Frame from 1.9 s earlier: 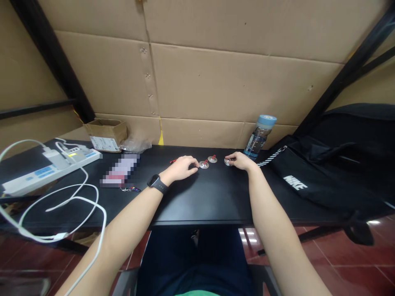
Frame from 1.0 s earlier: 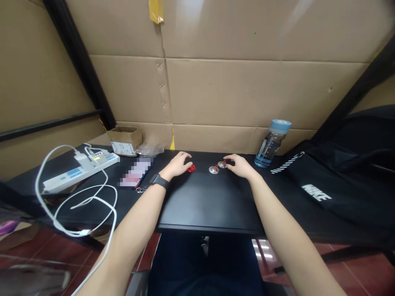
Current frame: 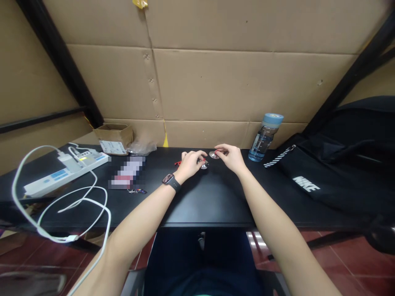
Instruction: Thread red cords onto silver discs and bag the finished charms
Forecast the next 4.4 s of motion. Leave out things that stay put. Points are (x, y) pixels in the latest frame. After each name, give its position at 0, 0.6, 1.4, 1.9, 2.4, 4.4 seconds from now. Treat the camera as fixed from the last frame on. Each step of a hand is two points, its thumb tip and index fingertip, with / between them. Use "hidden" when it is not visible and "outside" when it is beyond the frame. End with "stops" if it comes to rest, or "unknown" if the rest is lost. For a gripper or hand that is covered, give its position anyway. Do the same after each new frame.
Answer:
silver disc with red cord: (204, 164) (201, 156) (202, 151) (199, 152) (202, 156) (199, 170)
silver disc with red cord: (214, 155) (208, 156) (205, 152) (203, 153) (205, 157) (209, 169)
left hand: (204, 162)/(207, 158) (200, 153)/(196, 155) (201, 149)/(203, 149) (202, 154)/(201, 151) (203, 155)/(201, 153) unknown
right hand: (217, 152)/(214, 149) (210, 155)/(213, 153) (206, 153)/(210, 152) (202, 157)/(205, 156) (203, 162)/(199, 151) (214, 176)/(210, 168)

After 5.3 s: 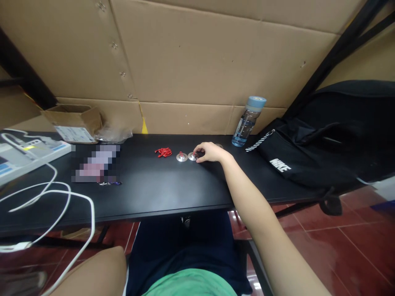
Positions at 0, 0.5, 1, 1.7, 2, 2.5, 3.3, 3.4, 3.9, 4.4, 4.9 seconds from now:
silver disc with red cord: (181, 157) (181, 157) (181, 157) (184, 158) (184, 149) (187, 140) (191, 141) (190, 140) (189, 140) (191, 141) (193, 141)
silver disc with red cord: (192, 156) (192, 157) (193, 157) (193, 157) (192, 144) (193, 139) (194, 141) (193, 140) (191, 140) (193, 141) (195, 141)
right hand: (198, 162)/(194, 154) (198, 162)/(194, 154) (197, 162)/(193, 154) (196, 156)/(193, 157) (196, 144)/(194, 145) (194, 139)/(195, 140) (192, 138)/(194, 138) (192, 139)/(193, 136) (187, 148)/(189, 134) (189, 149)/(191, 138) (192, 148)/(193, 136)

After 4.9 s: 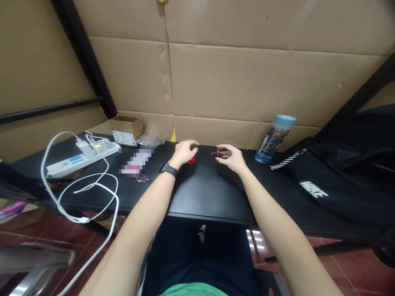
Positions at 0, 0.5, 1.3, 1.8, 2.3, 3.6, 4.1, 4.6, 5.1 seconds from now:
silver disc with red cord: (217, 153) (217, 153) (217, 153) (217, 153) (235, 148) (222, 164) (222, 171) (219, 169) (218, 169)
silver disc with red cord: (219, 153) (219, 153) (219, 153) (220, 153) (237, 149) (224, 163) (224, 170) (221, 169) (220, 168)
small clear plastic bag: hidden (147, 139) (143, 124) (143, 120) (219, 166) (215, 173) stops
small clear plastic bag: hidden hidden (158, 138) (164, 160) stops
left hand: (195, 149)/(199, 145) (146, 141)/(145, 137) (149, 131)/(141, 115) (152, 129)/(140, 111) (210, 166)/(233, 155) (210, 178)/(215, 174) stops
right hand: (216, 159)/(217, 148) (217, 158)/(216, 148) (217, 158)/(217, 148) (217, 158)/(217, 148) (233, 152)/(235, 142) (224, 171)/(218, 162) (226, 178)/(222, 170) (221, 177)/(217, 170) (220, 177)/(217, 169)

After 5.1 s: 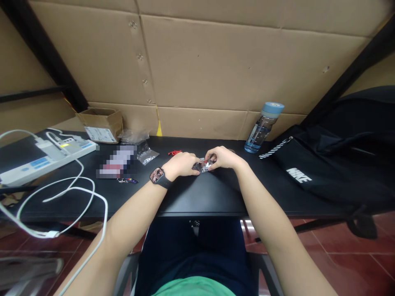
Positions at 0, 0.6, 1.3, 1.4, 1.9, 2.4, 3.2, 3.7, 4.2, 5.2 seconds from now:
silver disc with red cord: (208, 162) (206, 163) (204, 164) (204, 164) (203, 165) (202, 165) (201, 164) (200, 164) (196, 164) (198, 168)
silver disc with red cord: (210, 161) (207, 162) (205, 163) (206, 164) (204, 164) (204, 164) (202, 163) (201, 164) (198, 163) (199, 167)
small clear plastic bag: (202, 166) (201, 167) (200, 167) (201, 167) (200, 167) (199, 167) (199, 167) (198, 166) (191, 170) (197, 172)
left hand: (198, 173)/(202, 165) (198, 173)/(202, 165) (198, 172)/(206, 164) (198, 172)/(207, 164) (198, 173)/(208, 164) (197, 172)/(207, 162) (197, 172)/(200, 165) (196, 172)/(201, 166) (196, 173)/(201, 160) (191, 160)/(195, 155)
right hand: (210, 170)/(206, 163) (211, 170)/(206, 162) (209, 170)/(206, 161) (209, 170)/(206, 161) (210, 167)/(203, 159) (209, 168)/(204, 159) (207, 167)/(204, 160) (206, 167)/(203, 161) (202, 162)/(198, 162) (203, 164)/(197, 164)

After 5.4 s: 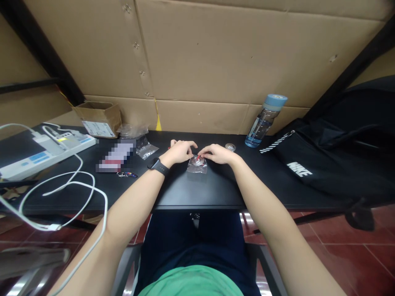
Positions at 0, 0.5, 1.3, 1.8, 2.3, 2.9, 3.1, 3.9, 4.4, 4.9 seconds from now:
silver disc with red cord: (198, 162) (197, 162) (196, 167) (195, 170) (199, 171) (199, 170) (198, 169) (199, 164) stops
silver disc with red cord: (199, 161) (199, 162) (197, 166) (195, 169) (200, 170) (199, 169) (199, 168) (200, 163) stops
small clear plastic bag: (197, 165) (195, 164) (194, 167) (193, 168) (197, 167) (198, 166) (197, 165) (199, 158) stops
left hand: (191, 155)/(196, 149) (192, 154)/(197, 148) (192, 152)/(198, 150) (192, 151)/(198, 149) (192, 151)/(197, 155) (193, 151)/(197, 147) (192, 150)/(197, 147) (193, 144)/(195, 142) (194, 156)/(200, 141) (193, 155)/(201, 140)
right hand: (204, 157)/(197, 158) (204, 159)/(199, 159) (204, 158)/(197, 160) (203, 157)/(196, 164) (207, 156)/(199, 163) (204, 154)/(201, 152) (207, 155)/(202, 153) (208, 148)/(207, 144) (208, 145)/(206, 142) (205, 158)/(200, 145)

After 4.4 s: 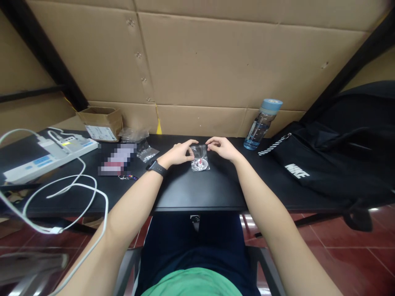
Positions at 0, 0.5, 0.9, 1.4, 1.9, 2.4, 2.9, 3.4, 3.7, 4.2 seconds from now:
silver disc with red cord: (199, 164) (198, 164) (199, 164) (199, 163) (201, 162) (200, 157) hidden hidden hidden (169, 137)
silver disc with red cord: (200, 164) (199, 163) (199, 163) (199, 163) (201, 161) (201, 157) hidden hidden hidden (170, 137)
small clear plastic bag: (199, 159) (198, 161) (199, 164) (199, 164) (200, 163) (200, 159) (166, 140) (173, 136) (174, 136) (169, 136)
left hand: (193, 159)/(199, 144) (193, 158)/(200, 143) (195, 163)/(195, 164) (198, 167)/(193, 167) (198, 169)/(192, 163) (203, 165)/(202, 150) (167, 136)/(166, 136) (170, 141)/(174, 136) (174, 141)/(176, 139) (166, 149)/(168, 143)
right hand: (207, 148)/(205, 145) (204, 160)/(199, 148) (208, 161)/(204, 162) (201, 168)/(204, 164) (204, 170)/(199, 152) (205, 165)/(200, 148) (205, 153)/(205, 140) (205, 153)/(204, 143) (205, 153)/(204, 144) (223, 145)/(221, 140)

